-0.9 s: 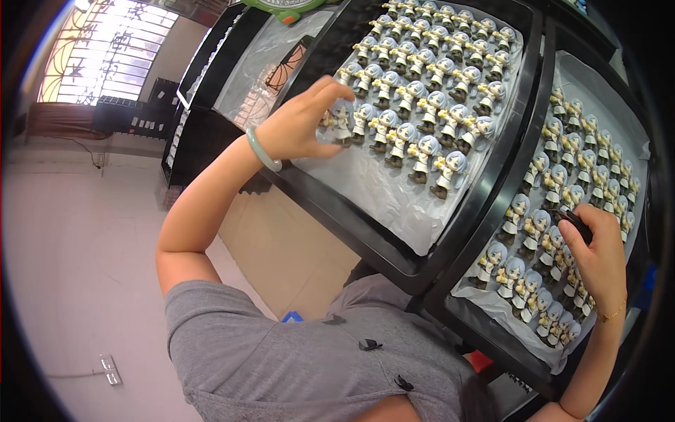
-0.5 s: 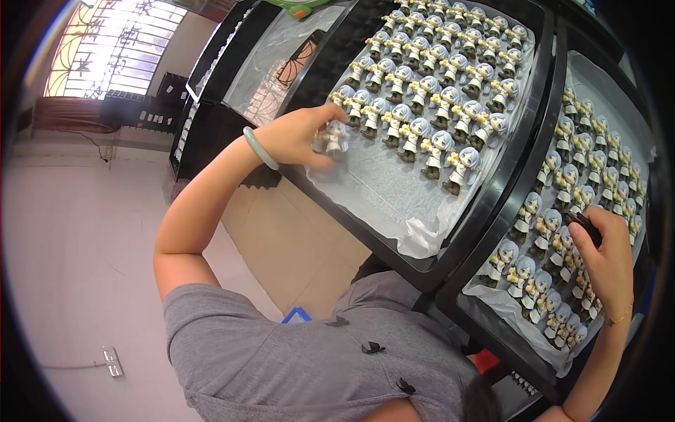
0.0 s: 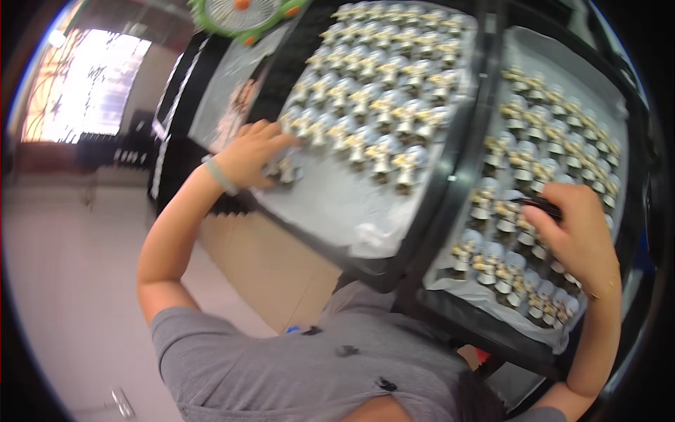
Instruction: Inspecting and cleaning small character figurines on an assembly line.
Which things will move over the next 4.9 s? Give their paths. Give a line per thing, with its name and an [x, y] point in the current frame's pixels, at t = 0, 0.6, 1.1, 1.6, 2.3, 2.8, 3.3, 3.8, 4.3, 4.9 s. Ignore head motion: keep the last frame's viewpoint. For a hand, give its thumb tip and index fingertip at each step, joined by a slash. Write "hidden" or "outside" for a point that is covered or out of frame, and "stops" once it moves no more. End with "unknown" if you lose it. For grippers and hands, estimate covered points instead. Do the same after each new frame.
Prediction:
white-haired character figurine: [535, 88] [523, 88] [507, 120] [457, 170] [443, 176] [444, 179] [306, 170] [312, 175] stops
small black hand tool: [539, 207] [514, 210] [529, 210] [531, 211] [535, 211] [535, 212] [537, 211] [535, 214] [517, 204] [524, 213]
left hand: [270, 177]/[294, 146] [520, 84]/[517, 69] [517, 126]/[520, 74] [421, 233]/[482, 91] [431, 210]/[462, 132] [434, 214]/[456, 136] [293, 193]/[312, 150] [307, 186]/[314, 108] unknown
right hand: [531, 213]/[549, 217] [513, 224]/[528, 219] [523, 224]/[540, 223] [524, 222]/[542, 223] [525, 224]/[548, 226] [526, 225]/[547, 226] [529, 222]/[552, 223] [524, 225]/[542, 223] [515, 220]/[530, 219] [517, 227]/[538, 225]

